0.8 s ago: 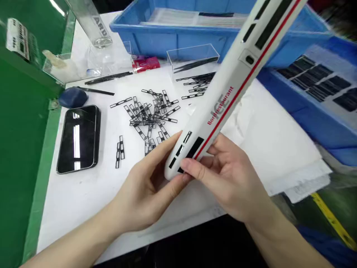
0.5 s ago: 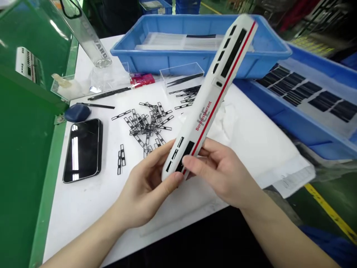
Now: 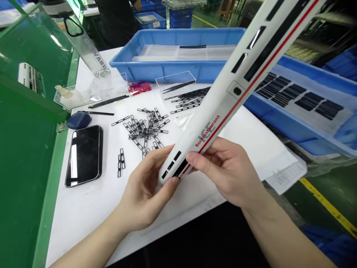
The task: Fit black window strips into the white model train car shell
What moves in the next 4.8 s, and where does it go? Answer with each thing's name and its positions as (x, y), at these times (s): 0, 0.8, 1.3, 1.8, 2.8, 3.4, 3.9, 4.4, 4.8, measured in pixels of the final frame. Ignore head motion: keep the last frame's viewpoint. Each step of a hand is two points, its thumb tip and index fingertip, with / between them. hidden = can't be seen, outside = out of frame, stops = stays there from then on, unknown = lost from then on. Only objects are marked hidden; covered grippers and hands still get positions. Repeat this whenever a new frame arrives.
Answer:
white model train car shell: (231, 93) (217, 101) (189, 104) (185, 105) (197, 105) (206, 116) (235, 123) (267, 133) (205, 159)
left hand: (180, 179)/(181, 149) (177, 174)/(179, 147) (167, 170)/(176, 156) (168, 168)/(177, 156) (177, 170)/(179, 153) (179, 174)/(191, 154) (202, 192)/(202, 155) (226, 213)/(215, 163) (129, 137)/(182, 148)
right hand: (182, 164)/(183, 155) (183, 178)/(187, 191) (177, 175)/(183, 192) (177, 176)/(188, 191) (180, 174)/(191, 195) (193, 168)/(181, 176) (209, 162)/(205, 155) (282, 168)/(276, 151) (277, 165)/(255, 161)

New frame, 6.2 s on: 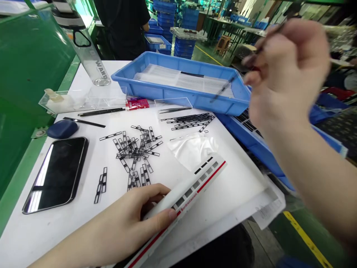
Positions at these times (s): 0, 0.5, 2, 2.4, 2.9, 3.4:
white model train car shell: (167, 214) (168, 214) (172, 210) (176, 209) (175, 221) (182, 221)
black ladder-like window frame strip: (245, 65) (212, 181) (200, 181) (200, 174) (199, 181) (202, 182)
left hand: (177, 213)/(176, 208) (176, 215)/(188, 193) (185, 216)/(181, 210) (188, 220)/(183, 202) (183, 216)/(183, 194) (187, 221)/(188, 199)
right hand: (268, 44)/(264, 35) (222, 160)/(235, 147) (208, 166)/(219, 158) (189, 197)/(209, 166) (184, 195)/(188, 171) (204, 178)/(201, 166)

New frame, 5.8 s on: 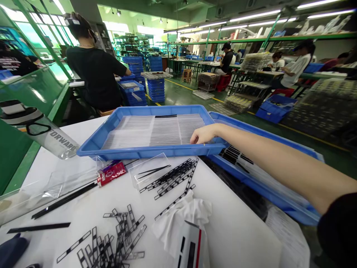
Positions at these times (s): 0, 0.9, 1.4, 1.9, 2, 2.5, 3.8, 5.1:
dark tinted window strip: hidden (162, 118) (162, 115) (203, 249) outside outside outside hidden
right hand: (193, 152)/(192, 151) (165, 122)/(165, 118) (162, 118)/(163, 115) (213, 237)/(206, 241) outside outside outside outside/(238, 250)

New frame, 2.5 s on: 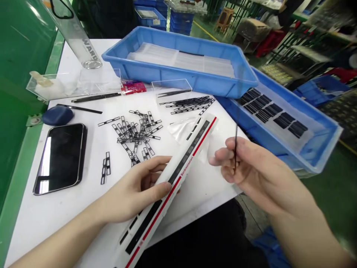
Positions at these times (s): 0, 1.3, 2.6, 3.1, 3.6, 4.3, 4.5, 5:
white model train car shell: (167, 186) (173, 180) (211, 181) (193, 187) (181, 191) (179, 194) (180, 194) (188, 194)
black ladder-like window frame strip: (189, 153) (191, 144) hidden hidden hidden hidden hidden hidden
dark tinted window strip: (237, 134) (200, 135) (221, 165) (207, 169) (197, 167) (194, 166) (193, 166) (199, 171)
right hand: (233, 142)/(227, 147) (181, 169)/(185, 164) (243, 130)/(246, 101) (226, 144)/(233, 117) (206, 151)/(213, 124) (191, 173)/(209, 125) (189, 171)/(205, 129) (207, 158)/(220, 126)

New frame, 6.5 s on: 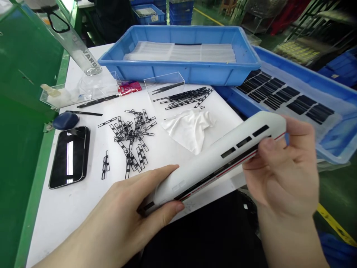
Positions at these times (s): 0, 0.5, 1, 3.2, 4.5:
white model train car shell: (204, 171) (185, 173) (197, 171) hidden hidden
right hand: (258, 137)/(277, 124) (286, 176)/outside (305, 186)/outside unknown

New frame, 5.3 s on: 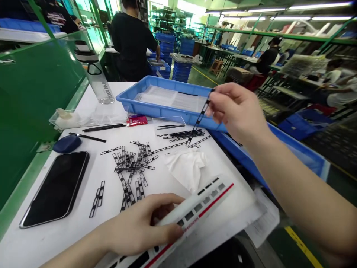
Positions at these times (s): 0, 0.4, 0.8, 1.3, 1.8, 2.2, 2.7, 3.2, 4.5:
white model train car shell: (170, 227) (166, 224) (162, 229) (164, 232) (165, 234) (163, 237) (165, 233) (165, 238) (186, 214)
black ladder-like window frame strip: (201, 117) (222, 186) (215, 203) (193, 201) (192, 202) (194, 199) (188, 202) (193, 203) (197, 185)
left hand: (186, 233)/(188, 214) (180, 226)/(187, 207) (168, 233)/(186, 195) (170, 237)/(187, 195) (171, 239)/(189, 194) (179, 229)/(195, 198) (180, 231)/(191, 199) (182, 234)/(191, 198) (191, 251)/(186, 187)
right hand: (207, 101)/(206, 101) (233, 160)/(235, 152) (236, 173)/(235, 178) (208, 171)/(212, 180) (205, 174)/(209, 180) (204, 179)/(208, 171) (177, 215)/(179, 195) (187, 208)/(193, 183) (182, 227)/(178, 205)

